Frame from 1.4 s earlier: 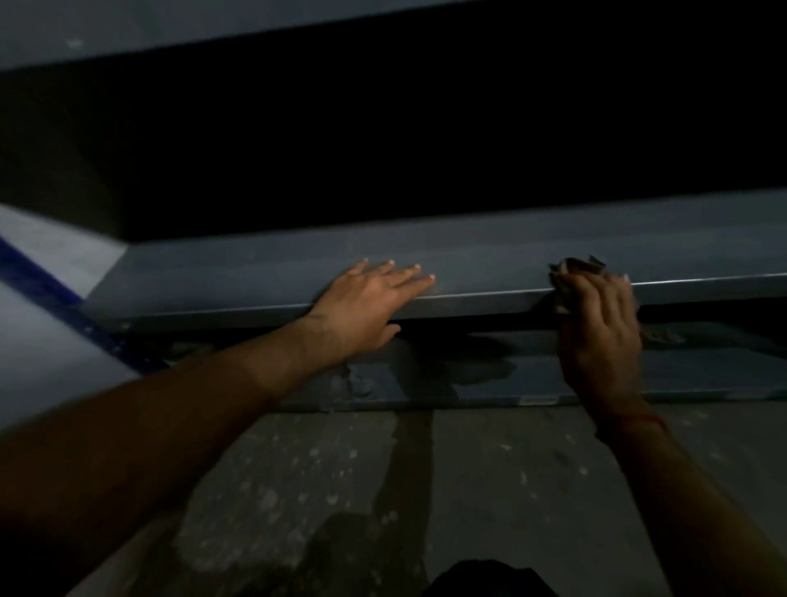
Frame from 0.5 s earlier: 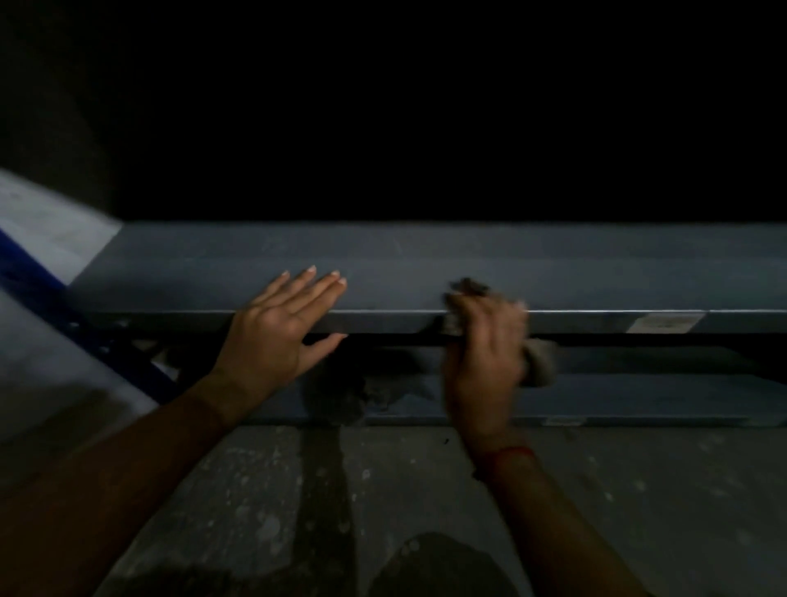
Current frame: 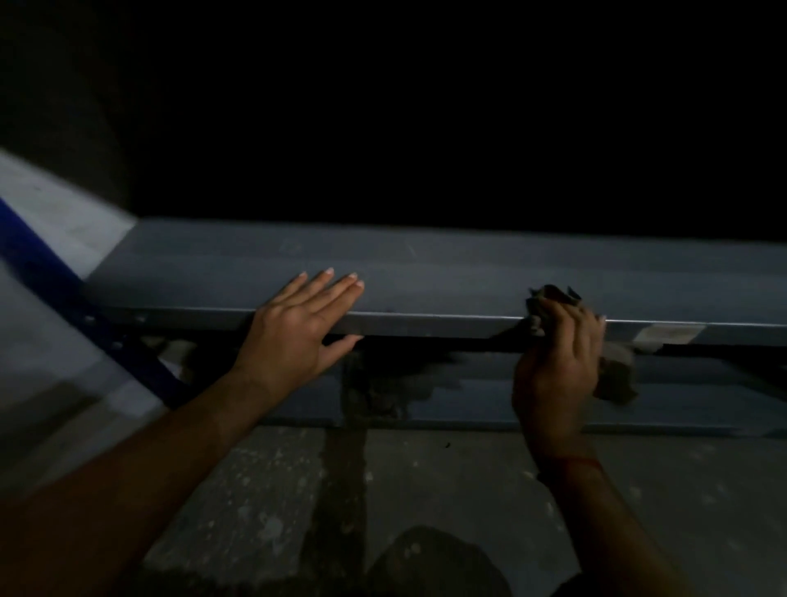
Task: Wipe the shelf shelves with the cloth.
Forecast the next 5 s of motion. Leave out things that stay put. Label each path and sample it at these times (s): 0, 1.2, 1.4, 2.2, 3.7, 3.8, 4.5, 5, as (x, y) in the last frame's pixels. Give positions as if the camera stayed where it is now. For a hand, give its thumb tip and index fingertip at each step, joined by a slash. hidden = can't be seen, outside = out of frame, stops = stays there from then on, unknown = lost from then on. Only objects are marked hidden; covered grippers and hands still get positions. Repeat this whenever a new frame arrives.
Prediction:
grey-brown cloth: (559, 308) (273, 297) (194, 304) (55, 315) (105, 285) (109, 283) (113, 280) (141, 285)
left hand: (354, 330)/(353, 280) (124, 344)/(28, 285) (127, 342)/(18, 293) (96, 343)/(87, 328) (147, 341)/(60, 294) (158, 336)/(67, 294) (181, 315)/(60, 278) (182, 320)/(109, 288)
right hand: (554, 340)/(556, 308) (297, 342)/(266, 292) (210, 334)/(171, 299) (94, 308)/(41, 289) (94, 285)/(86, 277) (91, 272)/(76, 264) (102, 281)/(88, 270) (144, 277)/(146, 268)

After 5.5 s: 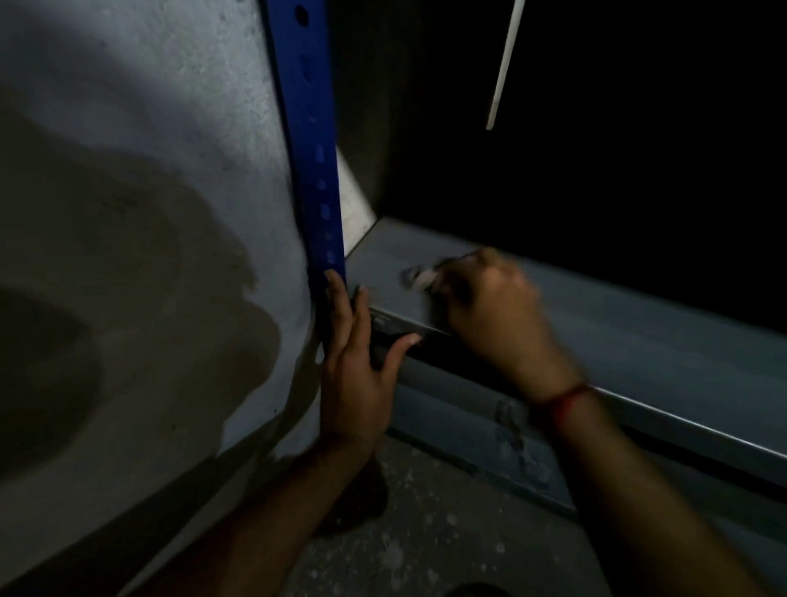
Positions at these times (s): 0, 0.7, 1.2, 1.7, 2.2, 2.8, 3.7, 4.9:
grey-brown cloth: (430, 279) (454, 305) (486, 315) (588, 290) (686, 307) (679, 307) (754, 349) outside
left hand: (406, 334)/(356, 287) (471, 344)/(423, 277) (475, 348)/(422, 279) (472, 356)/(421, 280) (469, 356)/(417, 281) (613, 408)/(549, 306) outside/(699, 327) outside/(746, 360)
right hand: (445, 283)/(445, 273) (471, 310)/(467, 297) (515, 328)/(517, 323) (622, 313)/(625, 306) (704, 315)/(709, 317) (718, 321)/(717, 317) outside outside

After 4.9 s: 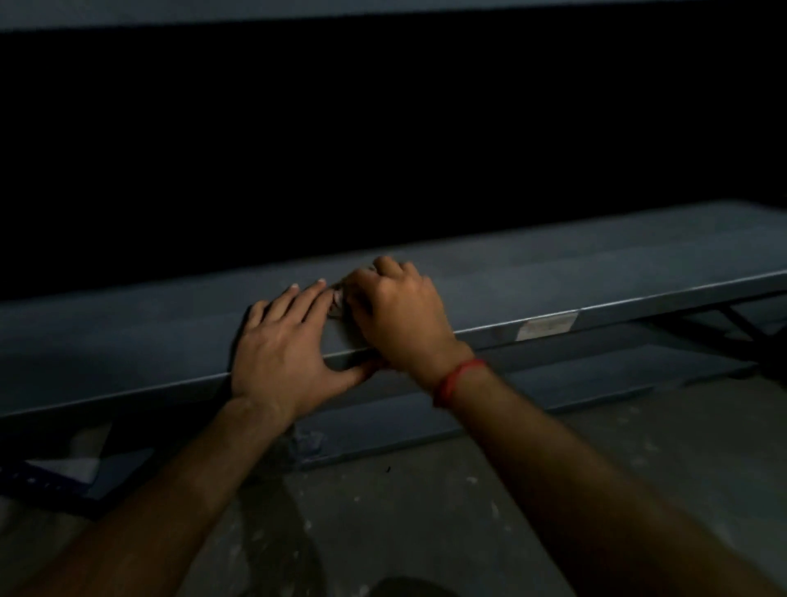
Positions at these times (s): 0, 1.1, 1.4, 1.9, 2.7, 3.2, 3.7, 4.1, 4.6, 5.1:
grey-brown cloth: (342, 299) (396, 320) (426, 303) (432, 296) (481, 294) (586, 273) (642, 230) (586, 224) (626, 255) (707, 262)
left hand: (376, 357)/(326, 288) (409, 358)/(329, 283) (456, 347)/(425, 262) (461, 321)/(435, 230) (489, 333)/(441, 268) (615, 328)/(517, 275) (601, 324)/(532, 248) (631, 321)/(583, 208) (663, 305)/(651, 186) (690, 287)/(695, 189)
right hand: (357, 297)/(361, 289) (425, 324)/(426, 317) (422, 314)/(420, 299) (423, 316)/(424, 309) (496, 302)/(498, 293) (615, 281)/(603, 278) (681, 235)/(669, 241) (612, 227)/(610, 221) (634, 252)/(618, 251) (728, 269)/(709, 273)

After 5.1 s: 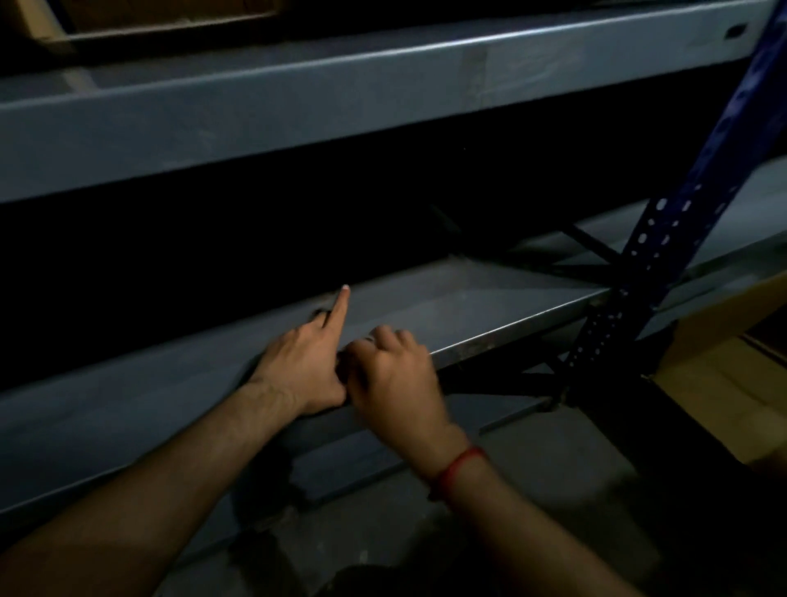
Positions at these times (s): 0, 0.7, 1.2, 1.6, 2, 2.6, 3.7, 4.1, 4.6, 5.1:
grey-brown cloth: (349, 359) (420, 309) (498, 280) (550, 240) (475, 289) (458, 335) (527, 184) hidden hidden hidden
left hand: (356, 380)/(345, 280) (424, 358)/(404, 254) (464, 354)/(443, 246) (471, 360)/(446, 276) (472, 355)/(445, 275) (451, 354)/(440, 287) (500, 328)/(528, 145) unknown
right hand: (359, 368)/(365, 366) (423, 325)/(422, 323) (512, 297)/(519, 292) (553, 250)/(562, 236) (491, 300)/(497, 298) (446, 359)/(450, 338) (493, 212)/(516, 177) unknown

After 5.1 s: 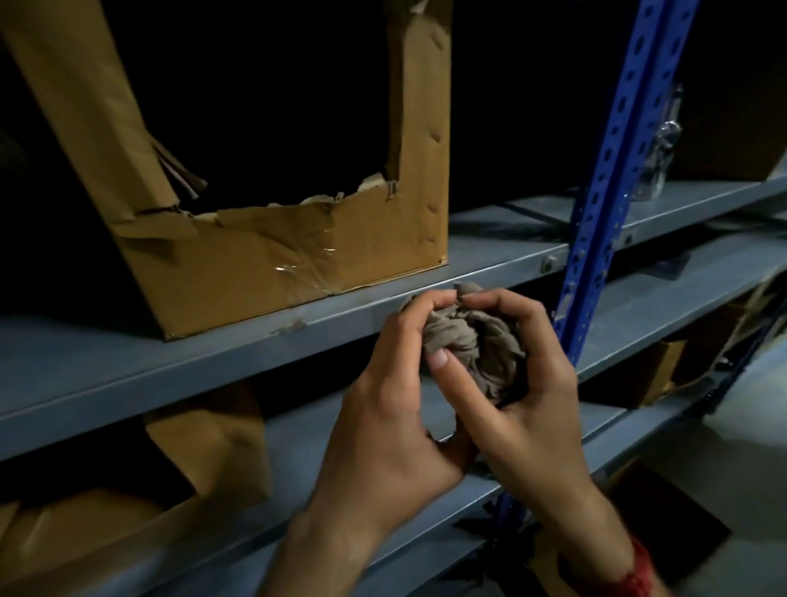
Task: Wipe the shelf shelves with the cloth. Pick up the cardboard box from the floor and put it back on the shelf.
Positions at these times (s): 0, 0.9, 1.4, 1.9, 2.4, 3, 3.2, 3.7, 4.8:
grey-brown cloth: (473, 345) (786, 181) (616, 161) (616, 175) (698, 197) hidden hidden hidden hidden
open-top cardboard box: (652, 523) (652, 523) (652, 523) (652, 523) (652, 523) (652, 523) (652, 523) (614, 563) outside
left hand: (489, 425)/(452, 292) (731, 251)/(708, 170) (648, 177)/(601, 143) (625, 187)/(621, 179) (674, 257)/(651, 221) (606, 502)/(598, 488) (589, 551)/(565, 522) (546, 548)/(533, 540) (572, 570)/(566, 561)
right hand: (440, 352)/(467, 301) (712, 210)/(724, 174) (578, 186)/(588, 153) (579, 187)/(584, 153) (733, 274)/(736, 268) (670, 563)/(692, 567) outside outside outside

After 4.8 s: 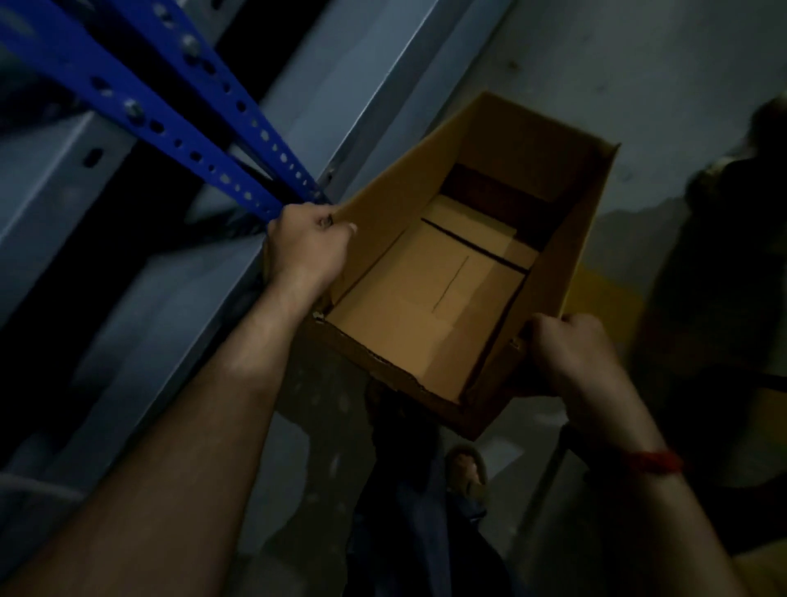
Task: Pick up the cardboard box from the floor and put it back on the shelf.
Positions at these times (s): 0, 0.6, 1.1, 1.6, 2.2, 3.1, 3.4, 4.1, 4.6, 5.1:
open-top cardboard box: (467, 265) (418, 361) outside outside outside outside outside outside outside outside
left hand: (348, 214)/(342, 202) (233, 390)/(236, 369) outside outside outside outside outside outside outside outside
right hand: (521, 325)/(512, 345) (444, 525)/(445, 565) unknown

